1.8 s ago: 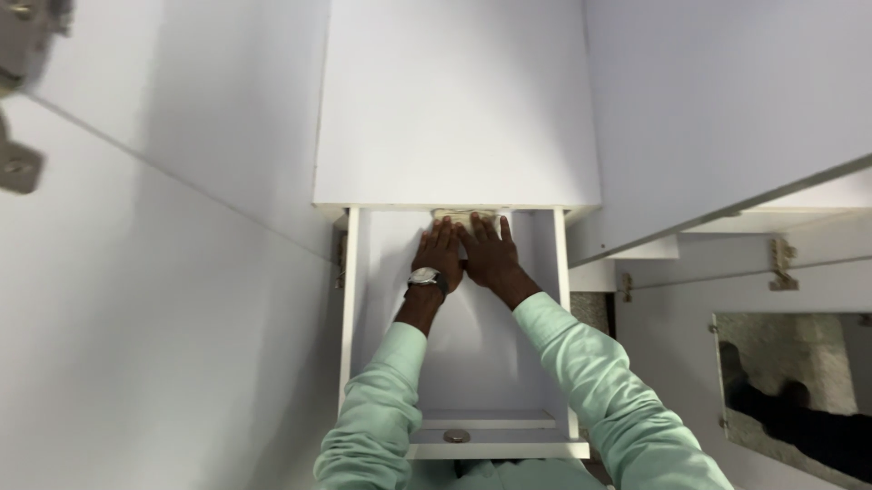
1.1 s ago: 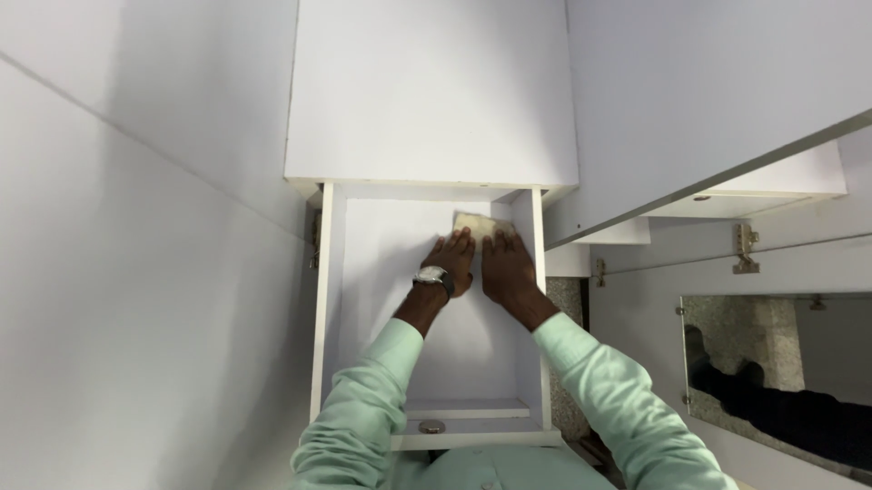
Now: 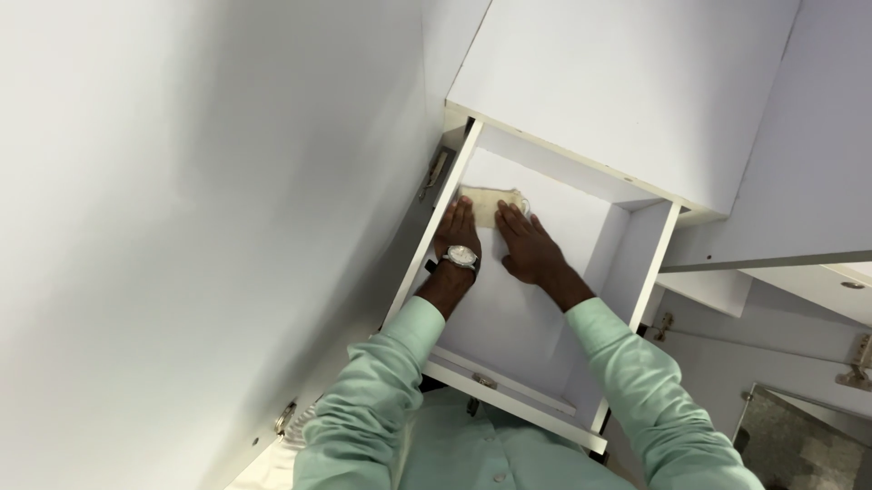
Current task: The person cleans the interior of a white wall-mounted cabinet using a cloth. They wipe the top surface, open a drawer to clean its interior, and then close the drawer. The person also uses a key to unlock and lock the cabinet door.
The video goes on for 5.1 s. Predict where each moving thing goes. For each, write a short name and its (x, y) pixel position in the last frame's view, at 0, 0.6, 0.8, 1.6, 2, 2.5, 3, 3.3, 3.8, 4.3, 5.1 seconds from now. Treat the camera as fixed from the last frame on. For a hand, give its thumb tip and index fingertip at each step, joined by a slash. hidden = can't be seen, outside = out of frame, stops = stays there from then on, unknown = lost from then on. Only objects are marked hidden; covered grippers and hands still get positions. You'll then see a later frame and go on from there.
beige cloth: (490, 206) (459, 272) (468, 303) hidden hidden hidden hidden hidden (487, 364) (490, 349) (484, 333)
left hand: (471, 229)/(469, 205) (450, 304)/(448, 288) (465, 329)/(460, 329) (488, 323)/(477, 327) (478, 329)/(474, 329) (415, 327)/(413, 329) (450, 350)/(438, 339) (496, 365)/(491, 360) (481, 362)/(487, 355) (497, 353)/(493, 344) (472, 328)/(476, 322)
right hand: (507, 261)/(496, 212) (491, 328)/(468, 288) (517, 352)/(481, 318) (506, 343)/(501, 331) (502, 345)/(498, 340) (444, 351)/(439, 340) (451, 355)/(451, 346) (520, 388)/(517, 382) (524, 375)/(523, 355) (515, 359)/(514, 356) (522, 343)/(503, 338)

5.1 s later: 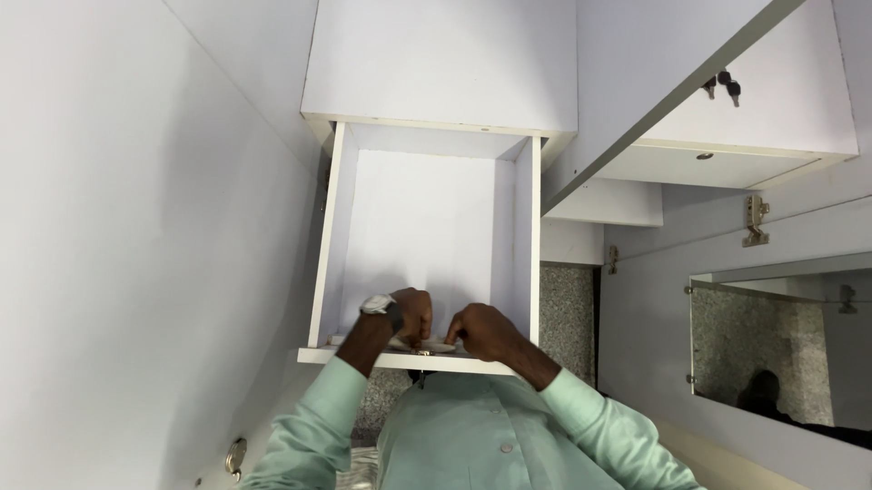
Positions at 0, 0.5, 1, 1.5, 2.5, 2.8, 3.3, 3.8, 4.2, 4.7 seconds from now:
beige cloth: (431, 344) (477, 338) (437, 337) (383, 373) (377, 394) (429, 376) (508, 363) (460, 360) (428, 356) (502, 244)
white drawer: (428, 248) (428, 248) (428, 248) (428, 248) (428, 248) (428, 248) (428, 248) (428, 248) (374, 238) (446, 190)
left hand: (418, 345)/(422, 337) (495, 345)/(489, 332) (435, 332)/(435, 329) (378, 368)/(369, 369) (366, 408)/(369, 388) (422, 383)/(423, 376) (504, 371)/(493, 368) (457, 384)/(461, 342) (391, 363)/(397, 352) (459, 251)/(458, 249)
right hand: (467, 339)/(448, 342) (497, 336)/(501, 337) (460, 347)/(450, 332) (394, 376)/(381, 366) (380, 414)/(366, 377) (430, 387)/(425, 367) (509, 374)/(506, 356) (483, 364)/(484, 350) (455, 359)/(449, 349) (530, 256)/(524, 243)

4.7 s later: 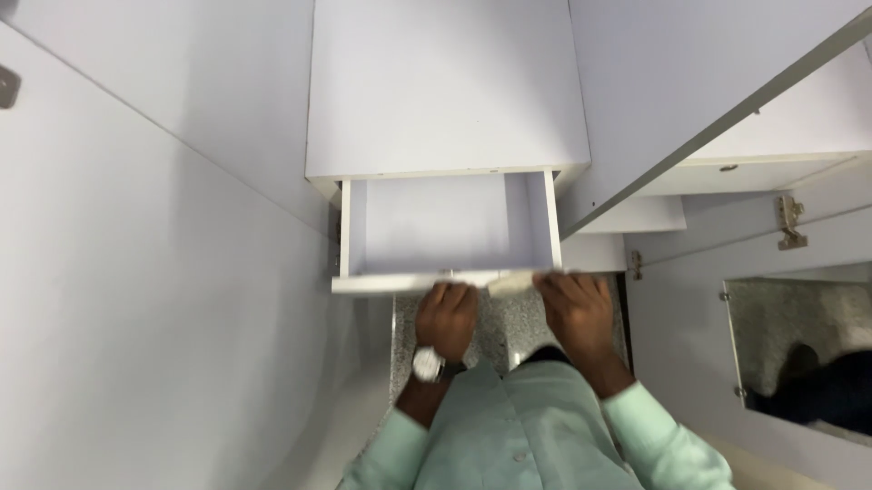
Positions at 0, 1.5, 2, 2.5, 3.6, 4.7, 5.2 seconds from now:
beige cloth: (514, 283) (534, 125) (548, 122) stops
white drawer: (448, 234) (464, 202) stops
black-headed key bunch: (492, 426) (492, 426) (477, 158) (478, 171) (456, 193) (349, 220) (282, 145)
left hand: (473, 296)/(472, 294) (446, 218)/(438, 222) (480, 215)/(473, 209) (473, 214)/(468, 205) (472, 217)/(467, 218) (414, 237)/(412, 238) (349, 175)/(350, 181)
right hand: (544, 293)/(537, 281) (559, 154)/(555, 148) (488, 215)/(482, 218) (478, 210)/(479, 216) (480, 212)/(458, 216) (401, 223)/(408, 223) (336, 146)/(336, 140)

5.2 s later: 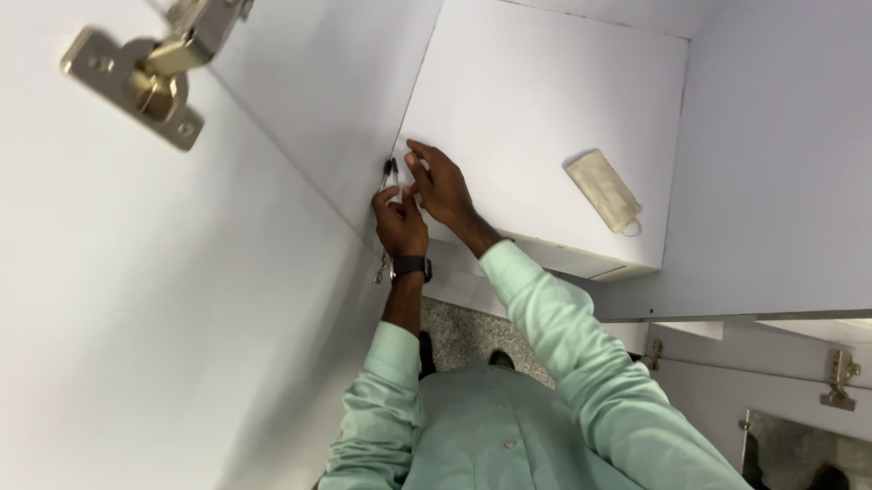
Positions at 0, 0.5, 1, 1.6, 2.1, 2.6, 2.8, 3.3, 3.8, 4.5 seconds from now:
beige cloth: (604, 191) (547, 200) (408, 219) (387, 266) (440, 273) (519, 285) (518, 289) (571, 285) (575, 275) (585, 263)
left hand: (408, 189)/(405, 193) (477, 243)/(459, 232) (409, 232)/(405, 232) (405, 272)/(392, 263) (469, 299)/(450, 269) (540, 315)/(532, 283) (541, 322)/(535, 290) (576, 318)/(600, 291) (561, 312)/(595, 286) (594, 308)/(616, 281)
right hand: (410, 161)/(409, 153) (531, 234)/(552, 207) (432, 245)/(419, 221) (417, 284)/(413, 274) (459, 279)/(465, 280) (530, 297)/(526, 301) (529, 298)/(525, 295) (581, 298)/(576, 295) (568, 285)/(566, 279) (547, 285)/(566, 276)

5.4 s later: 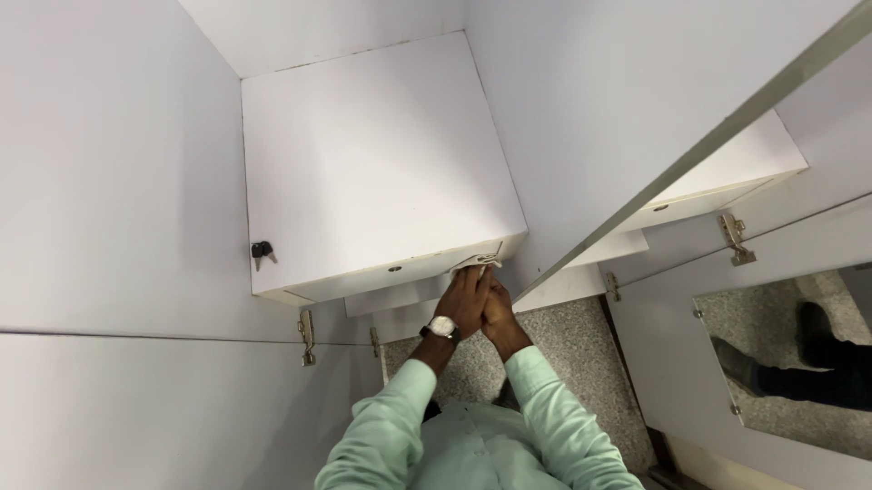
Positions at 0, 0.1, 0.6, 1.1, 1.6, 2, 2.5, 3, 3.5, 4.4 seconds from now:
beige cloth: (478, 263) (460, 262) (405, 259) (464, 211) (542, 247) (443, 275) (409, 267) (288, 299) stops
black-headed key bunch: hidden hidden hidden hidden hidden hidden hidden (797, 232) (797, 232) (685, 132)
left hand: (483, 301)/(488, 266) (466, 303)/(476, 270) (436, 288)/(424, 256) (469, 239)/(456, 204) (519, 284)/(524, 242) (448, 308)/(440, 273) (410, 286)/(396, 257) (418, 317)/(386, 277) (520, 412)/(509, 381) (611, 204)/(601, 183)
right hand: (476, 278)/(469, 271) (470, 280)/(462, 271) (441, 249)/(443, 230) (468, 231)/(463, 205) (529, 282)/(532, 239) (458, 301)/(443, 269) (421, 336)/(412, 290) (568, 438)/(567, 420) (624, 397)/(623, 379) (618, 176)/(628, 164)

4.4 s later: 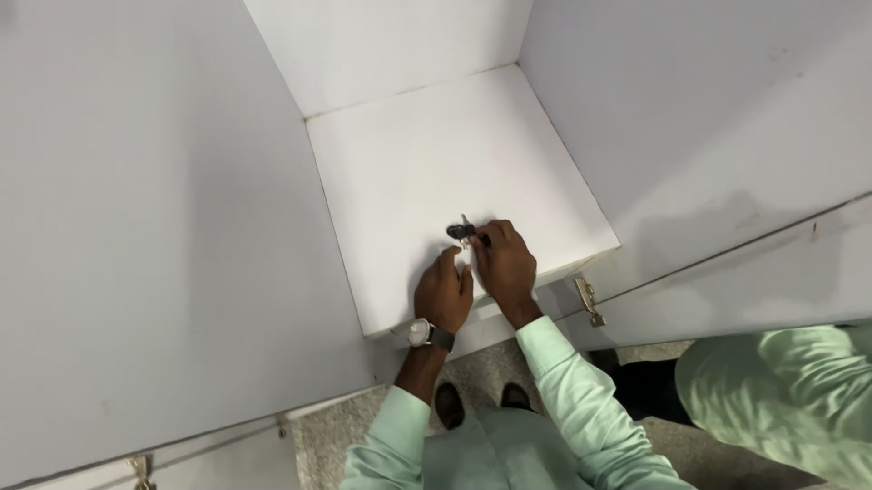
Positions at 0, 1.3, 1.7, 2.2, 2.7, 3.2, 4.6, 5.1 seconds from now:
beige cloth: (111, 432) (111, 432) (111, 432) (111, 432) (111, 432) (215, 437) (416, 267) (303, 271)
black-headed key bunch: (458, 231) (424, 244) (381, 306) (331, 325) (283, 344) (334, 331) hidden hidden
black-headed key bunch: (476, 233) (457, 236) (514, 195) (521, 204) stops
left hand: (468, 268)/(457, 249) (440, 256)/(433, 235) (387, 301)/(377, 294) (315, 477)/(307, 475) (284, 348)/(276, 352) (261, 447)/(232, 413) (425, 300)/(406, 268) (354, 290)/(318, 274)
right hand: (471, 241)/(479, 230) (470, 238)/(469, 233) (515, 207)/(518, 191) (423, 322)/(420, 309) outside (469, 470)/(468, 462) (430, 292)/(421, 266) (342, 289)/(319, 268)

